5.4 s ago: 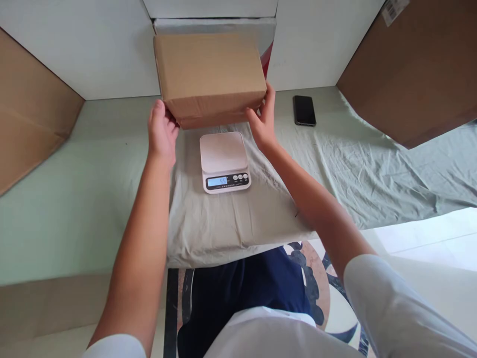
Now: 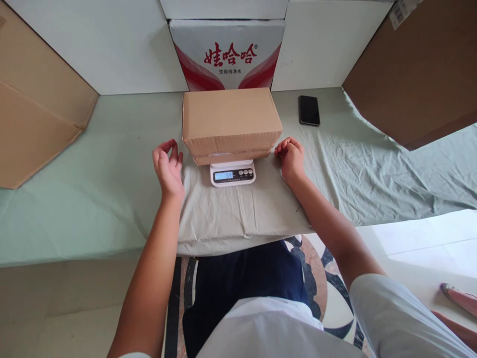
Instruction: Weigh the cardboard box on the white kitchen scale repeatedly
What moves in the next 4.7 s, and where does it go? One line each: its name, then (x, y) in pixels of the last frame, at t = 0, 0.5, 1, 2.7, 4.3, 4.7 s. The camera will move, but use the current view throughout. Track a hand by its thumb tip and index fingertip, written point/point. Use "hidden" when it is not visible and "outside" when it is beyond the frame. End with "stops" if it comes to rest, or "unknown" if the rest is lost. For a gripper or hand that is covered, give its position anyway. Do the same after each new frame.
small brown cardboard box: (231, 124) (231, 124) (231, 124) (226, 101) stops
left hand: (163, 151)/(168, 146) (166, 152)/(174, 145) (184, 155)/(195, 142) (134, 116)/(153, 105) (191, 107)/(200, 107) (192, 110)/(200, 108)
right hand: (281, 147)/(284, 149) (279, 144)/(282, 148) (268, 147)/(262, 130) unknown

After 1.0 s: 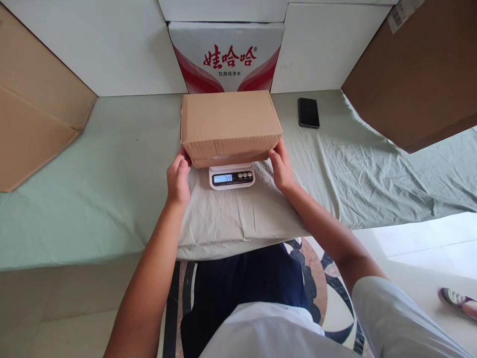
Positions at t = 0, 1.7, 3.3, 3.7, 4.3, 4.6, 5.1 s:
small brown cardboard box: (230, 126) (226, 103) (227, 103) (227, 102) (228, 103) (229, 102) (223, 82)
left hand: (183, 159)/(194, 144) (132, 118)/(152, 107) (190, 109)/(199, 109) (191, 112)/(200, 110) (193, 114)/(201, 108) (193, 113)/(200, 109) (182, 126)/(187, 110)

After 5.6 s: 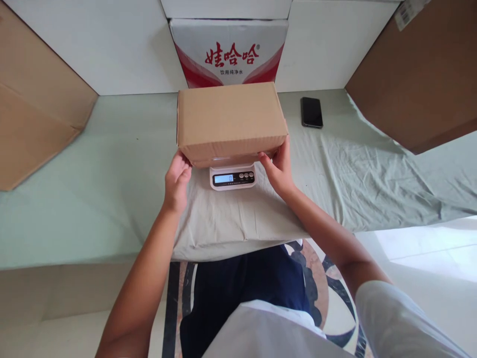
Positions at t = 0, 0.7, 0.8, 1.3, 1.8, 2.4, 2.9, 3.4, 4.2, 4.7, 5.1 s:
left hand: (191, 167)/(192, 138) (193, 165)/(192, 136) (192, 165)/(191, 135) (190, 166)/(188, 136) (180, 165)/(177, 139) (178, 162)/(178, 139) (179, 162)/(179, 139) (179, 162)/(182, 138) (179, 164)/(183, 140) (200, 168)/(192, 144) (199, 167)/(186, 138)
right hand: (260, 154)/(279, 118) (259, 156)/(277, 121) (259, 155)/(276, 121) (270, 151)/(286, 118) (283, 139)/(282, 134) (277, 148)/(277, 150) (275, 140)/(278, 152) (275, 139)/(277, 149) (286, 140)/(275, 127) (273, 149)/(263, 134) (273, 141)/(270, 123)

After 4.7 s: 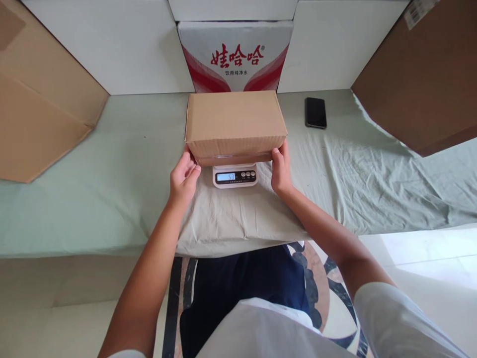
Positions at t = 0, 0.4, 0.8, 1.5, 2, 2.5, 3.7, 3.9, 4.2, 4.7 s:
small brown cardboard box: (236, 126) (236, 115) (232, 82) (230, 103) (230, 103) (230, 103) (235, 117) (236, 123) stops
left hand: (203, 165)/(196, 142) (202, 164)/(191, 136) (184, 98)/(195, 95) (142, 122)/(165, 107) (155, 115)/(162, 110) (186, 112)/(201, 111) (174, 166)/(193, 143) (178, 168)/(195, 145) (180, 167)/(194, 144) (151, 164)/(144, 133)
right hand: (275, 148)/(266, 133) (275, 140)/(273, 123) (259, 96)/(264, 87) (286, 108)/(292, 100) (285, 113)/(289, 106) (260, 111)/(253, 104) (267, 150)/(269, 123) (269, 152)/(267, 128) (269, 150)/(268, 128) (306, 140)/(305, 117)

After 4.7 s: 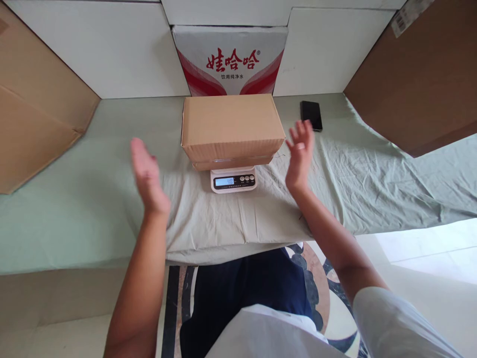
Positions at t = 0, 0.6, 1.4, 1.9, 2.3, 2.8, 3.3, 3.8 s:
left hand: (146, 170)/(138, 139) (97, 168)/(123, 150) (108, 164)/(130, 150) (98, 165)/(132, 147) (107, 161)/(139, 148) (115, 162)/(147, 147) (120, 162)/(150, 147) (143, 166)/(162, 146)
right hand: (304, 144)/(302, 121) (315, 140)/(308, 139) (311, 141)/(304, 139) (308, 139)/(300, 139) (307, 139)/(298, 140) (303, 136)/(292, 141) (302, 135)/(290, 142) (297, 136)/(289, 136)

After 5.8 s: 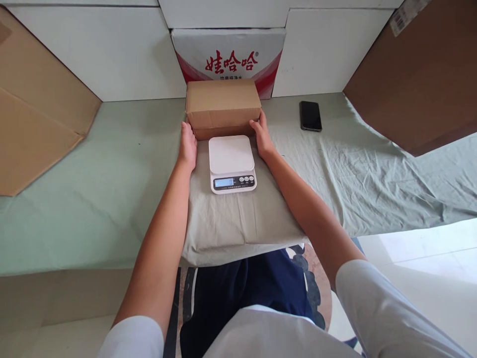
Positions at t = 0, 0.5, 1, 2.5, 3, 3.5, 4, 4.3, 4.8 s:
small brown cardboard box: (223, 108) (223, 108) (225, 108) (224, 89) (234, 124) (233, 131) stops
right hand: (250, 120)/(251, 107) (250, 120)/(250, 106) (251, 120)/(254, 106) (253, 120)/(261, 92) (267, 166)/(269, 137) (264, 165)/(265, 139) (264, 164)/(264, 138) (270, 161)/(273, 134) (285, 153)/(287, 146)

